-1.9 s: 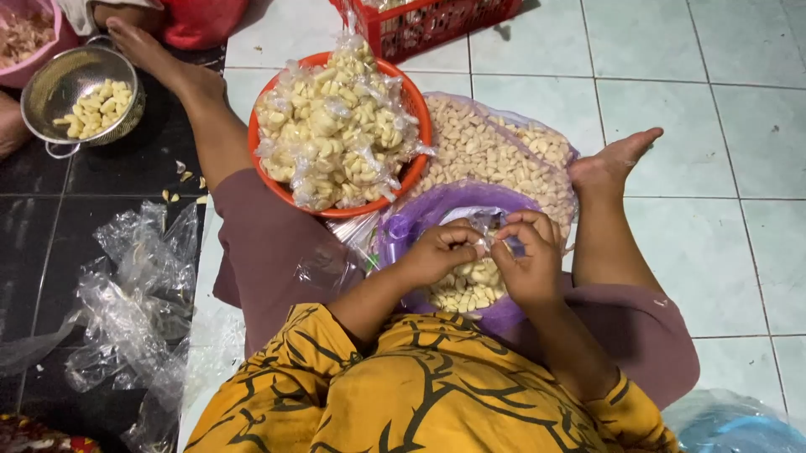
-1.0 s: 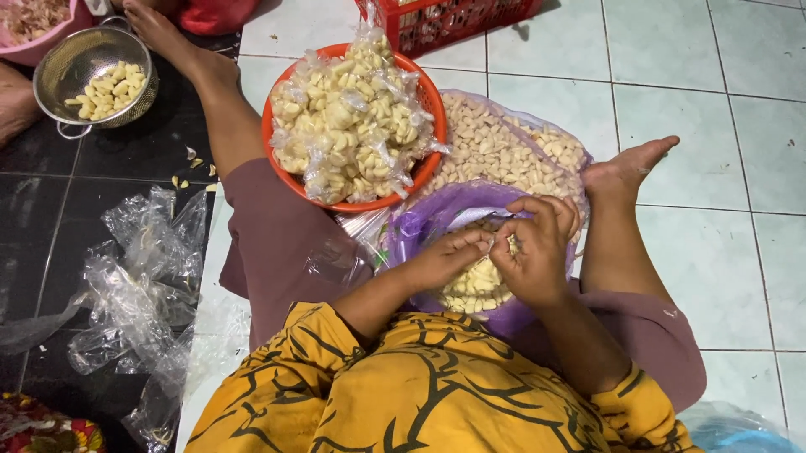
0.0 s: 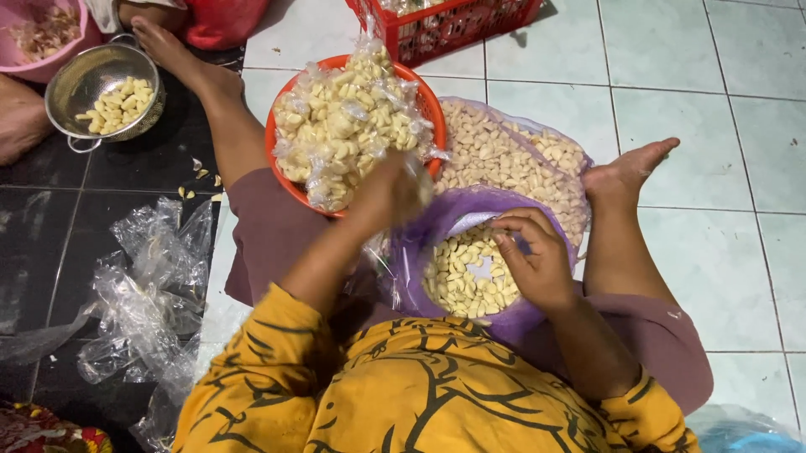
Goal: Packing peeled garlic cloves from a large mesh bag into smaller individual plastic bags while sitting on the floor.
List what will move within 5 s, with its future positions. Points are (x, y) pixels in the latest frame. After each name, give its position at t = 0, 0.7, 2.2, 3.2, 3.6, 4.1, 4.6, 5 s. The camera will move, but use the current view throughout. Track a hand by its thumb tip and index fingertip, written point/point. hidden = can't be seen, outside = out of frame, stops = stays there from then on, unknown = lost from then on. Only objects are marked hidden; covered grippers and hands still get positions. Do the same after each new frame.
small clear plastic bag: hidden hidden (418, 257) (451, 276) (463, 277) (461, 263) (456, 270) (459, 280)
left hand: (400, 149)/(408, 163) (367, 247)/(367, 233) (397, 247)/(395, 243) (447, 269)/(451, 264) (465, 289)/(462, 274) (451, 253)/(456, 260) (452, 266)/(460, 259) (446, 262)/(451, 269)
right hand: (497, 235)/(494, 226) (482, 264)/(480, 251) (465, 259)/(468, 240) (458, 283)/(471, 242) (483, 267)/(471, 257) (479, 274)/(475, 266) (468, 277)/(466, 271) (470, 283)/(466, 274)

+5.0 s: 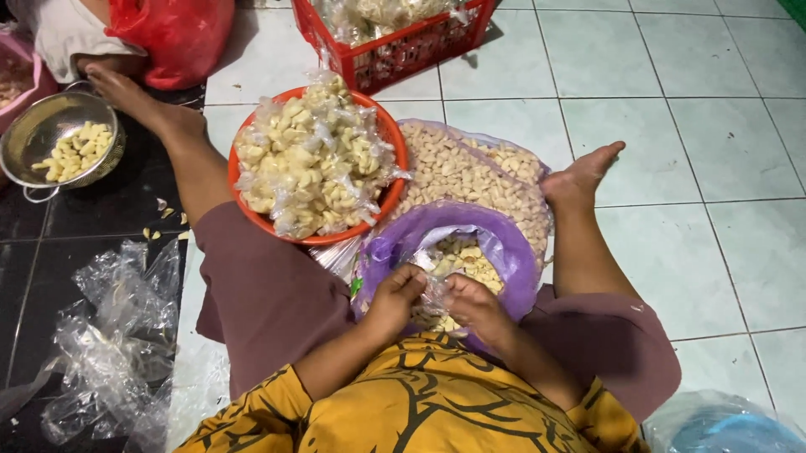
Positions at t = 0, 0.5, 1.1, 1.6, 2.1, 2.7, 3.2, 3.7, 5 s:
small clear plastic bag: (433, 293) (434, 276) (444, 292) (441, 304) (395, 274) (411, 277) (413, 273) (438, 276) (427, 271)
left hand: (422, 278)/(428, 284) (418, 277)/(417, 270) (449, 309)/(444, 279) (424, 335)/(436, 255) (411, 287)/(408, 251) (421, 293)/(418, 256) (424, 296)/(418, 257) (447, 300)/(443, 257) (433, 299)/(425, 245)
right hand: (447, 296)/(443, 288) (446, 286)/(446, 273) (459, 301)/(463, 300) (453, 325)/(467, 322) (438, 283)/(447, 278) (412, 336)/(420, 309) (452, 294)/(447, 270) (450, 290)/(437, 267) (468, 287)/(461, 260)

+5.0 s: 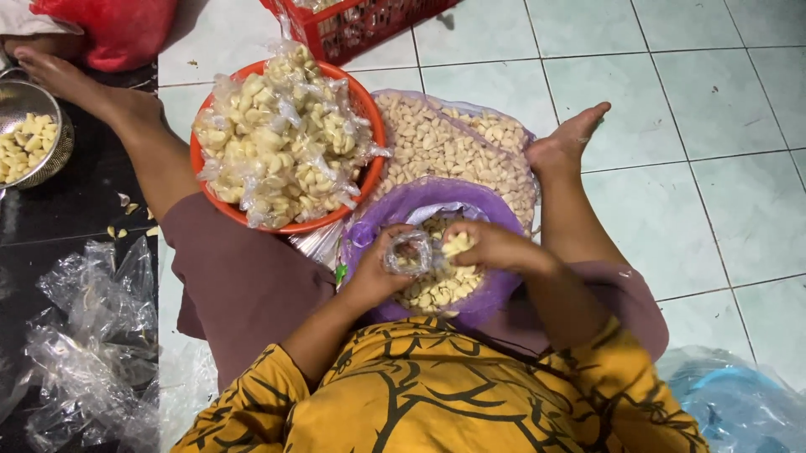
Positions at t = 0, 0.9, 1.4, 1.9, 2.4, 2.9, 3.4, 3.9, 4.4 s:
small clear plastic bag: (411, 254) (413, 251) (415, 257) (414, 259) (422, 256) (419, 259) (443, 266) (430, 293) (425, 181)
left hand: (419, 282)/(407, 227) (425, 276)/(409, 226) (425, 282)/(412, 233) (420, 275)/(409, 233) (414, 264)/(406, 232) (423, 254)/(414, 227) (442, 288)/(450, 293) (423, 299)/(423, 297) (414, 190)/(420, 190)
right hand: (454, 267)/(447, 239) (452, 262)/(442, 247) (455, 271)/(447, 262) (430, 268)/(409, 258) (442, 256)/(437, 243) (436, 271)/(425, 227) (462, 257)/(476, 219) (461, 276)/(455, 272) (457, 299)/(446, 307)

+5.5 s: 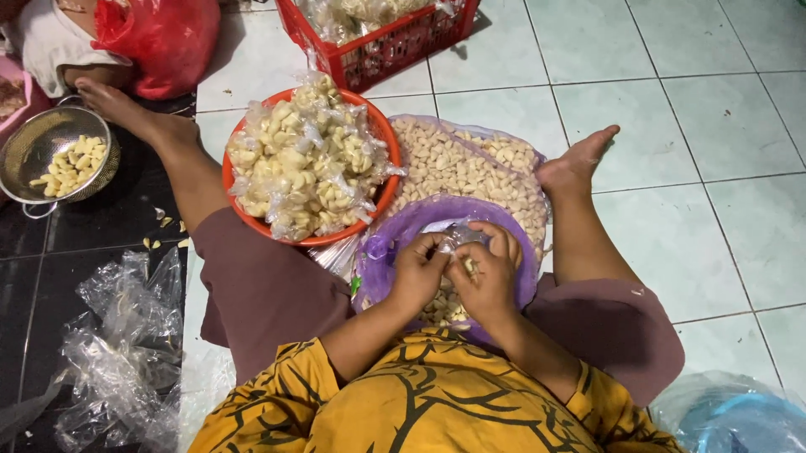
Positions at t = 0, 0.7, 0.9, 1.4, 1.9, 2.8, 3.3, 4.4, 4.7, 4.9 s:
small clear plastic bag: (461, 252) (454, 255) (450, 258) (461, 266) (375, 107) (370, 115) stops
small clear plastic bag: hidden hidden hidden hidden hidden hidden (350, 251) (389, 256) (375, 254) (402, 254)
left hand: (448, 252)/(456, 246) (446, 264)/(449, 264) (443, 263)/(445, 247) (460, 288)/(454, 288) (395, 127)/(402, 111) (349, 255)/(347, 261) (356, 271)/(351, 270) (298, 226)/(309, 230) (291, 228)/(285, 223) (341, 243)/(316, 223)
right hand: (456, 261)/(460, 256) (456, 262)/(457, 259) (450, 274)/(452, 274) (463, 254)/(464, 254) (483, 250)/(482, 234) (461, 279)/(458, 268) (436, 291)/(439, 268) (460, 287)/(456, 271) (461, 273)/(460, 259) (449, 265)/(461, 256)

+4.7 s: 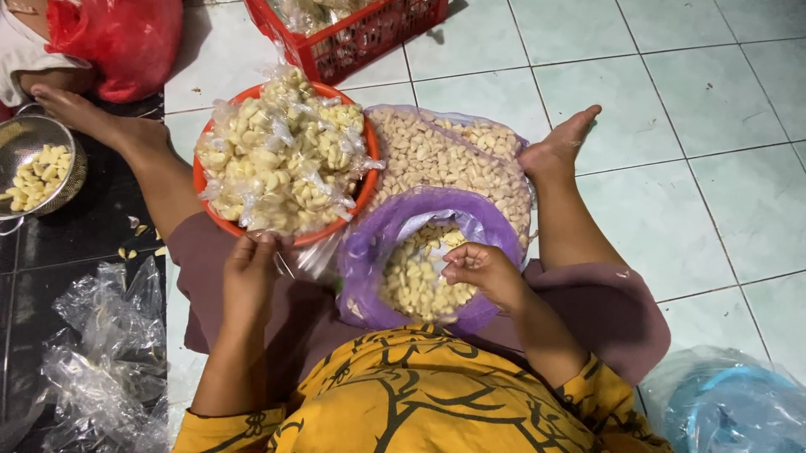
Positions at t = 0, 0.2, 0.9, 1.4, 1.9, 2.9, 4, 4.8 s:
small clear plastic bag: (359, 260) (387, 259) (423, 279) (426, 282) (430, 268) (430, 281) (412, 307) (431, 265)
left hand: (270, 239)/(264, 234) (322, 253)/(294, 234) (421, 287)/(422, 287) (416, 285)/(416, 277) (419, 280)/(417, 274) (434, 330)/(431, 255) (426, 325)/(424, 286) (448, 276)/(441, 240)
right hand: (448, 276)/(447, 261) (436, 268)/(447, 258) (444, 268)/(441, 253) (438, 266)/(436, 269) (443, 268)/(441, 274) (434, 297)/(431, 293) (530, 126)/(531, 120) (438, 279)/(428, 251)

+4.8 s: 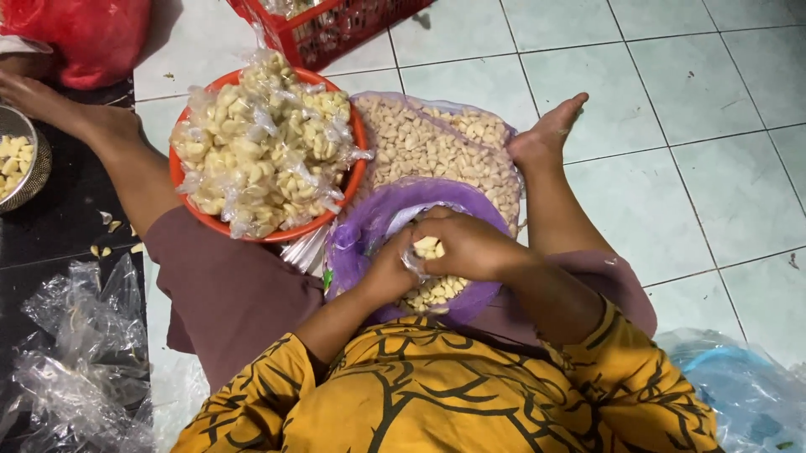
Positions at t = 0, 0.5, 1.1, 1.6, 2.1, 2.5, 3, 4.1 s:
small clear plastic bag: (419, 258) (423, 263) (407, 270) (403, 260) (402, 262) (402, 261) (403, 262) (409, 259)
left hand: (437, 270)/(430, 233) (444, 288)/(420, 211) (429, 284)/(384, 217) (421, 281)/(383, 215) (420, 280)/(381, 215) (420, 277)/(386, 214) (415, 270)/(408, 231) (394, 256)/(390, 246)
right hand: (427, 273)/(417, 244) (447, 257)/(417, 263) (407, 295)/(410, 235) (444, 267)/(433, 248) (424, 262)/(394, 228) (418, 266)/(411, 256) (421, 253)/(424, 237) (429, 296)/(430, 284)

